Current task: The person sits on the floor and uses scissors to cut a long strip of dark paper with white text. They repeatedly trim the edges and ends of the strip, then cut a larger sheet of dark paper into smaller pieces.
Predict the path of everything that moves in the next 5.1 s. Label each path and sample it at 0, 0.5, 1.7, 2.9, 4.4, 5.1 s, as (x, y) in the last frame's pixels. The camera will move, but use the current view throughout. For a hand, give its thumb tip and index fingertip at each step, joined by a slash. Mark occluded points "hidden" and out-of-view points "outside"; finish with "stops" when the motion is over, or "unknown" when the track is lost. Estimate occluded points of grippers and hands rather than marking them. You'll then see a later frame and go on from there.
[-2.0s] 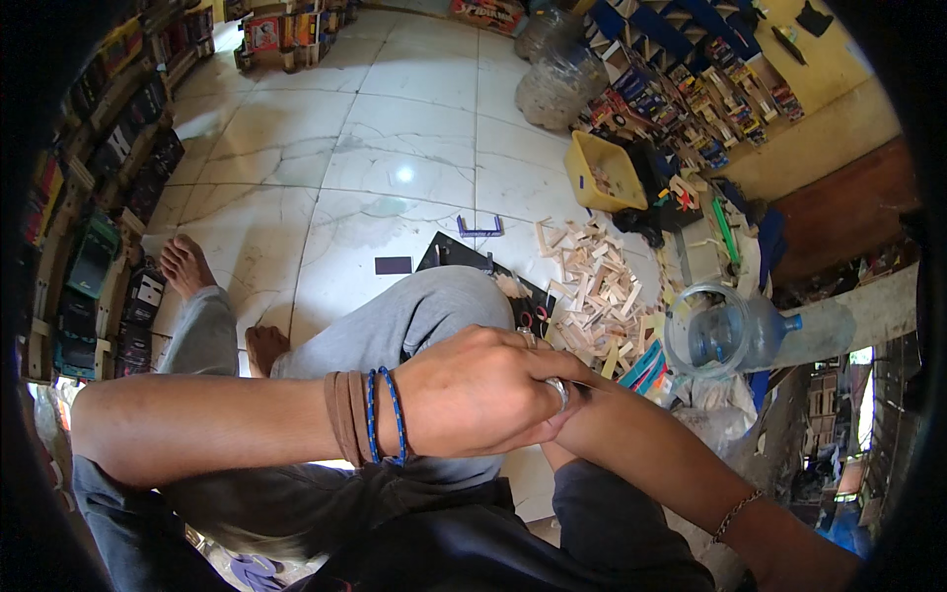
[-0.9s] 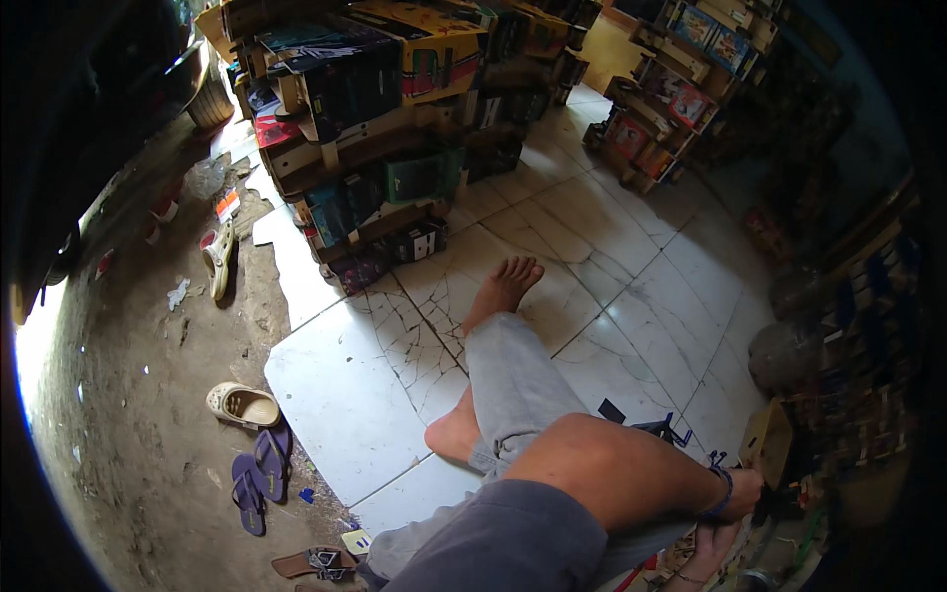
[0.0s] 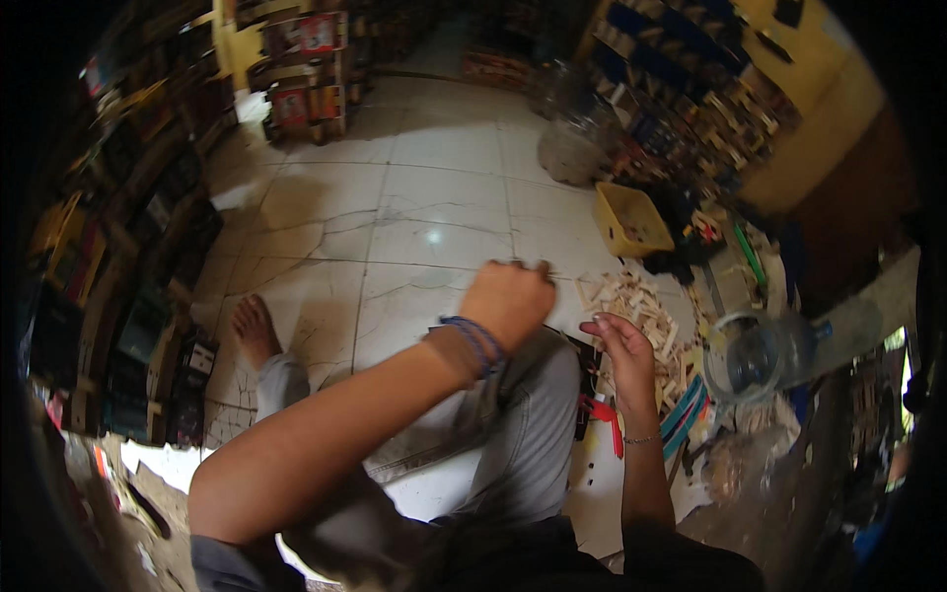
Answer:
dark rectangular sticker: hidden (444, 293) (401, 274) (395, 293) (390, 289) (418, 242)
left hand: (540, 304)/(532, 297) (457, 314)/(451, 300) (411, 260)/(404, 227) (404, 275)/(406, 254) (407, 275)/(412, 257) (398, 246)/(404, 235)
right hand: (604, 323)/(594, 316) (601, 356)/(596, 340) (435, 242)/(419, 244) (434, 278)/(424, 273) (435, 282)/(430, 277) (466, 261)/(465, 250)

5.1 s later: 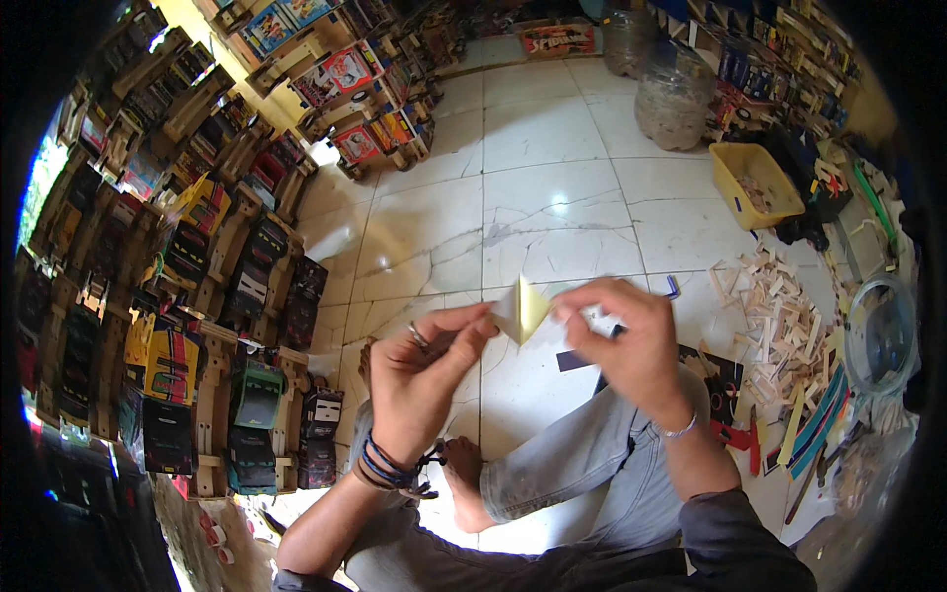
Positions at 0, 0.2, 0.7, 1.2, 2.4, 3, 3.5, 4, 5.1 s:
dark rectangular sticker: (506, 312) (505, 293) (644, 356) (667, 216) (659, 178) (534, 260) (516, 271) (511, 281) (510, 301)
yellow backing paper: (533, 309) (617, 247) (572, 292) stops
dark U-shaped frame with white lettering: (623, 355) (623, 355) (623, 355) (623, 355) (563, 289) (539, 329) (527, 360) (528, 373) (535, 363)
left hand: (479, 330)/(487, 308) (453, 321)/(455, 295) (577, 352)/(602, 327) (588, 337)/(604, 333) (536, 333)/(539, 323) (490, 333)/(481, 312) (473, 333)/(476, 309) (476, 354)/(479, 330) (480, 344)/(475, 321)
right hand: (570, 319)/(566, 307) (664, 233)/(674, 234) (622, 328)/(587, 327) (689, 215)/(667, 201) (673, 216)/(669, 188) (550, 318)/(555, 258) (541, 352)/(540, 276) (539, 369)/(534, 283) (552, 346)/(529, 301)

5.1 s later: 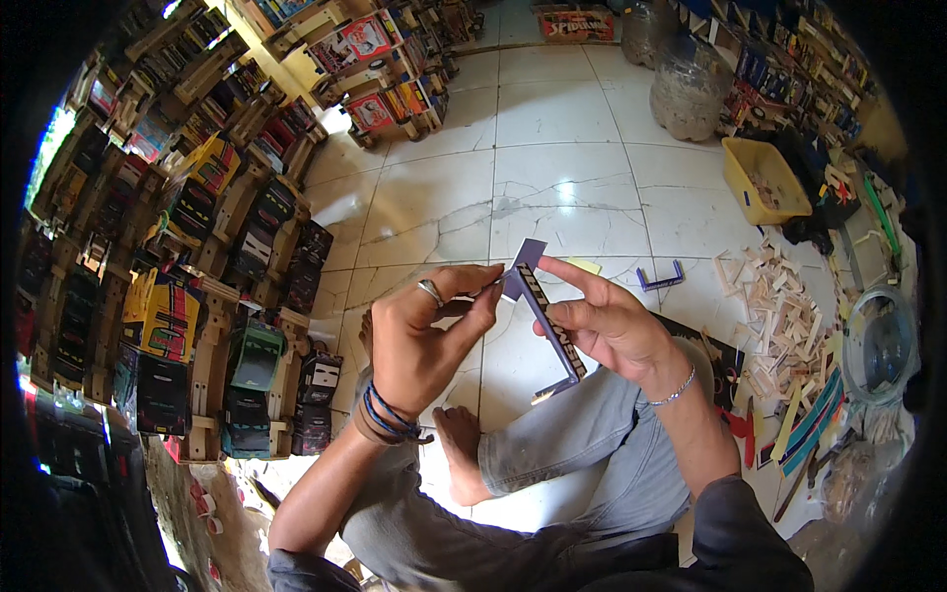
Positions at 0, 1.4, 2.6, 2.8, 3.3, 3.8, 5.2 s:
dark rectangular sticker: (524, 263) (565, 250) (525, 347) (527, 346) (534, 342) stops
dark U-shaped frame with white lettering: (549, 323) (543, 291) (487, 290) (491, 289) (498, 289) stops
left hand: (494, 300)/(491, 278) (535, 327)/(535, 322) (484, 296)/(500, 288) (483, 296)/(503, 287) (475, 285)/(504, 286) (477, 289)/(500, 285) (487, 298)/(499, 282)
right hand: (565, 309)/(542, 267) (555, 282)/(569, 250) (532, 322)/(536, 323) (534, 320)/(538, 322) stops

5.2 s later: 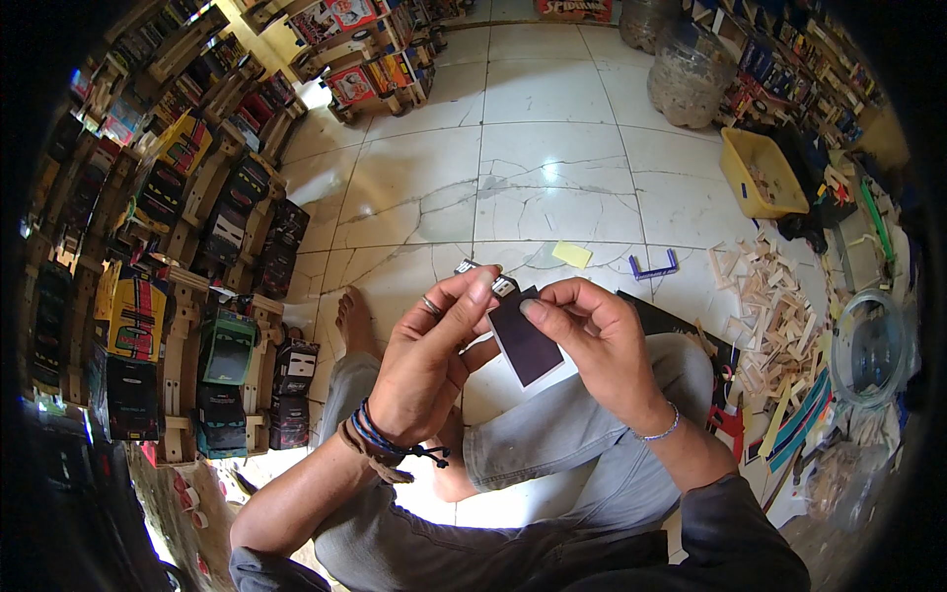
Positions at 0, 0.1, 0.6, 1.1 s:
left hand: (476, 292)/(490, 273) (491, 305)/(491, 272) (501, 319)/(492, 269) (502, 321)/(492, 265)

